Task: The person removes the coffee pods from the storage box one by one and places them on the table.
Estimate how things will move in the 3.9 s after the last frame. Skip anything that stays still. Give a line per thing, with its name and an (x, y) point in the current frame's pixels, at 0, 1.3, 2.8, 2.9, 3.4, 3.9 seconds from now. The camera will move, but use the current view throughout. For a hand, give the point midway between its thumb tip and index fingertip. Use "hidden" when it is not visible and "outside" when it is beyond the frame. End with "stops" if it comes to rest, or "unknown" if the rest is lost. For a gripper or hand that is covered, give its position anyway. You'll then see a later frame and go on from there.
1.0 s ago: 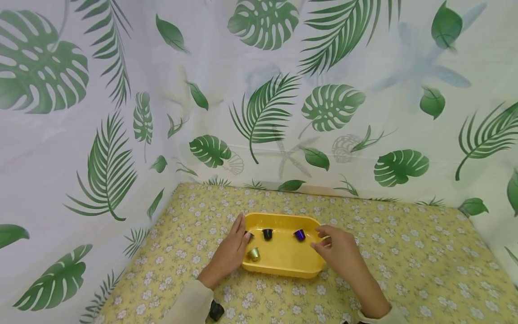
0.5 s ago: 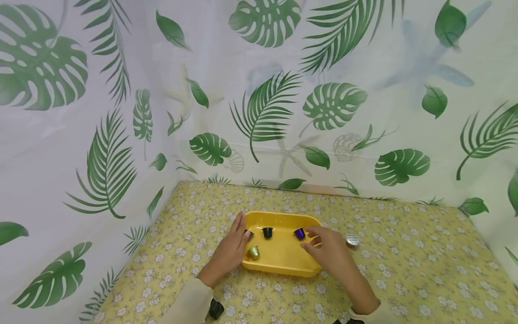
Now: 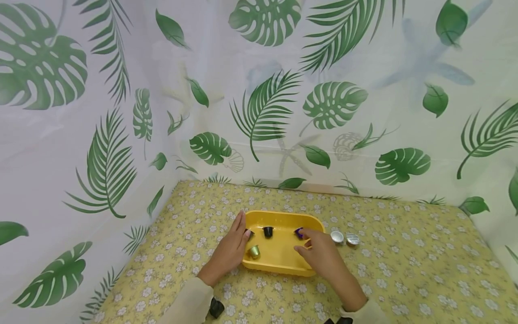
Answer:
purple coffee pod: (299, 233) (297, 233) (294, 244) stops

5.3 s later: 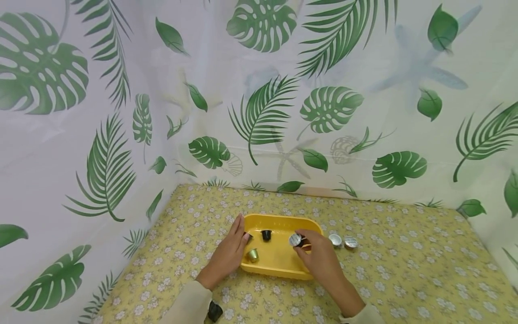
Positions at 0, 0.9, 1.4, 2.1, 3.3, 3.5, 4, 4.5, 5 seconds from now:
purple coffee pod: (296, 240) (313, 240) (321, 242) (338, 243) (358, 241) (362, 240) (368, 240) (370, 243) (368, 244)
right hand: (300, 234) (316, 233) (323, 234) (339, 236) (355, 232) (359, 231) (364, 232) (367, 235) (365, 238)

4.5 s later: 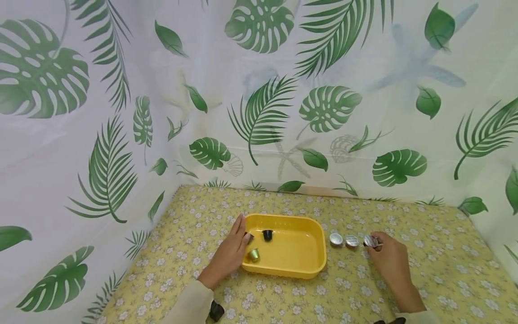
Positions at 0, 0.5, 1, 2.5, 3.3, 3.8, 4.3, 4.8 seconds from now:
right hand: (367, 234) (366, 236) (364, 235) (367, 235) (344, 228) (325, 230) (302, 235) (292, 237)

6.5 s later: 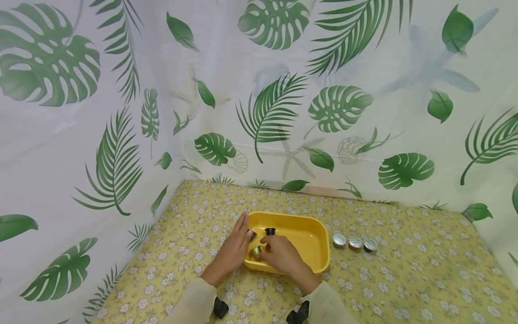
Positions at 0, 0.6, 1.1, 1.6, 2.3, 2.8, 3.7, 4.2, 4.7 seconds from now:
light green coffee pod: (257, 252) (256, 251) (255, 250) (255, 251) (257, 246) (263, 245) (282, 247) (296, 250) (310, 251)
right hand: (266, 242) (263, 244) (261, 245) (262, 248) (262, 241) (268, 241) (286, 241) (299, 244) (312, 243)

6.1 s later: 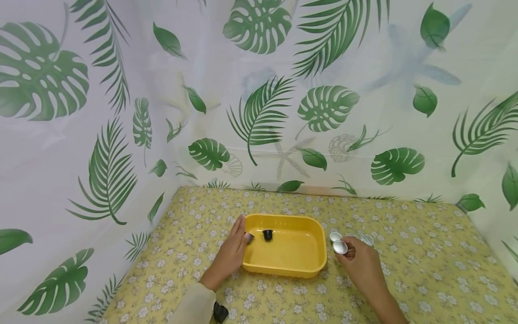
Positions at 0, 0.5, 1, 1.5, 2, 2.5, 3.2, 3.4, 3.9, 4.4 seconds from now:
right hand: (339, 241) (339, 243) (338, 244) (336, 245) (336, 245) (337, 245) (345, 250) (346, 250) (342, 242) (329, 237)

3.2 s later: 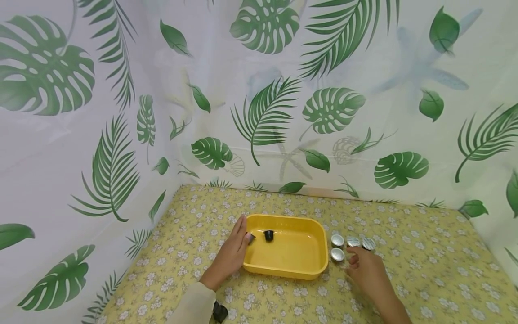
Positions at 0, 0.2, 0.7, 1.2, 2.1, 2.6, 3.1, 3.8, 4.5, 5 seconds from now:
right hand: (346, 253) (348, 252) (344, 245) (331, 239) (307, 236) (296, 233) (289, 231) (280, 229) (275, 228) (274, 230)

